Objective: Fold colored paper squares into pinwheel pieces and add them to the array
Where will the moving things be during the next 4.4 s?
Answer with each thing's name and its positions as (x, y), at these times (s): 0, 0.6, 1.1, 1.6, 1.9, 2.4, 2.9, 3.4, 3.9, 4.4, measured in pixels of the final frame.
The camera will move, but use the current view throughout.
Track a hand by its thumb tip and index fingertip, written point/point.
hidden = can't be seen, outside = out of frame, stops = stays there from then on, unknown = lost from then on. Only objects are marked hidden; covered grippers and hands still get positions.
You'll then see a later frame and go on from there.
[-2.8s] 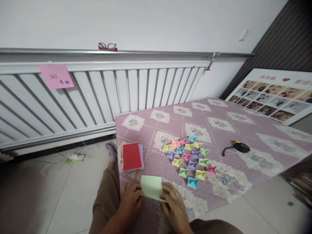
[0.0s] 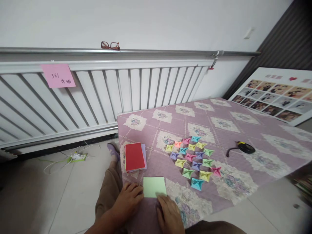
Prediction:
left hand: (141, 200)/(144, 196) (143, 199)/(143, 196) (144, 198)/(146, 190) (147, 199)/(148, 201) (144, 199)/(146, 201) (144, 196)/(145, 198) stops
right hand: (160, 207)/(156, 196) (158, 200)/(155, 195) (155, 196)/(152, 192) (158, 199)/(153, 199) (160, 203)/(156, 205) (160, 200)/(158, 202) (161, 202)/(158, 203) (159, 202)/(159, 203) (159, 201)/(159, 204) (154, 210)/(149, 204)

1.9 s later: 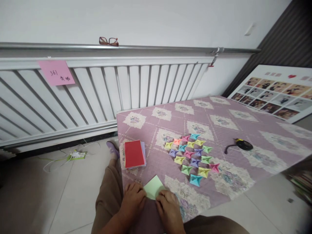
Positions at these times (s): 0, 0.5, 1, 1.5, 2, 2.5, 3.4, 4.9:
left hand: (144, 195)/(146, 197) (143, 192)/(144, 194) (144, 192)/(144, 194) (144, 191)/(144, 194) (144, 191)/(144, 194) (144, 191)/(144, 194) (145, 194)/(147, 194) (151, 211)/(153, 198)
right hand: (159, 199)/(156, 201) (159, 196)/(158, 198) (160, 198)/(158, 199) (159, 198)/(158, 199) (159, 197)/(158, 199) (154, 206)/(149, 200) (155, 197)/(151, 195) (161, 195)/(158, 197)

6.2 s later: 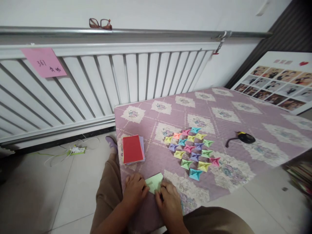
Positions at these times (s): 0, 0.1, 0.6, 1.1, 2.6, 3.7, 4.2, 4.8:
light green paper sheet: (154, 183) (154, 183) (154, 183) (154, 181) (156, 181) (150, 191) stops
left hand: (146, 186)/(145, 188) (146, 185)/(145, 187) (146, 184)/(144, 185) (149, 196)/(156, 190) (158, 194)/(157, 193) (148, 199)/(149, 199) (145, 191)/(148, 182) (145, 192)/(147, 183)
right hand: (159, 191)/(158, 194) (159, 191)/(158, 194) (160, 191)/(159, 194) (161, 192)/(159, 194) (161, 180)/(157, 175) (155, 186)/(153, 182) (154, 189)/(154, 184) (154, 189)/(152, 183)

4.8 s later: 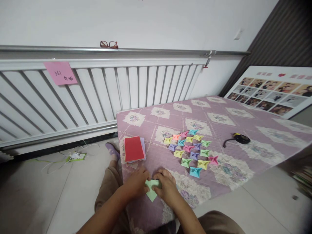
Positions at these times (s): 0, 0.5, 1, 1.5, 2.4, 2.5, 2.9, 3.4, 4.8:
left hand: (147, 190)/(149, 181) (147, 189)/(148, 181) (147, 190)/(148, 181) (147, 190)/(146, 182) (144, 185)/(143, 188) (143, 186)/(143, 188) (142, 186)/(143, 188) (144, 193)/(149, 185) (144, 194)/(145, 187)
right hand: (155, 187)/(153, 180) (156, 186)/(153, 179) (157, 184)/(155, 183) (157, 184)/(156, 184) (160, 186)/(159, 188) (161, 186)/(159, 188) (161, 186)/(159, 188) (165, 194)/(159, 191) (160, 201)/(156, 185)

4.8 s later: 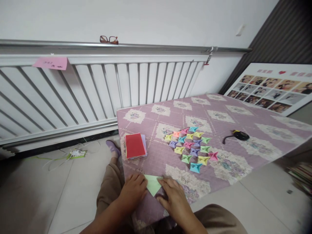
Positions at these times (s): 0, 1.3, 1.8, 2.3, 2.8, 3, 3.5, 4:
left hand: (146, 189)/(147, 182) (145, 184)/(147, 186) (145, 185)/(148, 186) (146, 195)/(148, 188) (146, 193)/(147, 190) (145, 188)/(146, 191) (144, 184)/(143, 187) (143, 182)/(142, 185)
right hand: (161, 196)/(157, 180) (163, 184)/(160, 181) (161, 186)/(158, 185) (161, 195)/(156, 186) (160, 189)/(157, 187) (158, 194)/(156, 187) (160, 186)/(160, 188) (160, 184)/(163, 188)

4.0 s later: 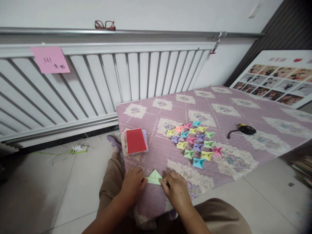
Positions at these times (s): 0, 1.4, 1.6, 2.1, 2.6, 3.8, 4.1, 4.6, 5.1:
light green paper sheet: (155, 178) (156, 177) (156, 177) (155, 179) (155, 178) (157, 178) (161, 178) (158, 185) (157, 186)
left hand: (145, 178)/(143, 181) (152, 186)/(156, 183) (152, 187)/(152, 184) (142, 185)/(146, 182) (149, 183)/(148, 182) (153, 177)/(153, 179) (154, 172)/(153, 165) (160, 184)/(157, 188) (160, 188)/(159, 188)
right hand: (162, 179)/(165, 184) (167, 184)/(160, 177) (164, 192)/(155, 183) (171, 193)/(163, 183) (163, 186)/(159, 181) (161, 178)/(160, 182) (163, 177)/(163, 185) (163, 183)/(161, 184) (164, 182)/(164, 189)

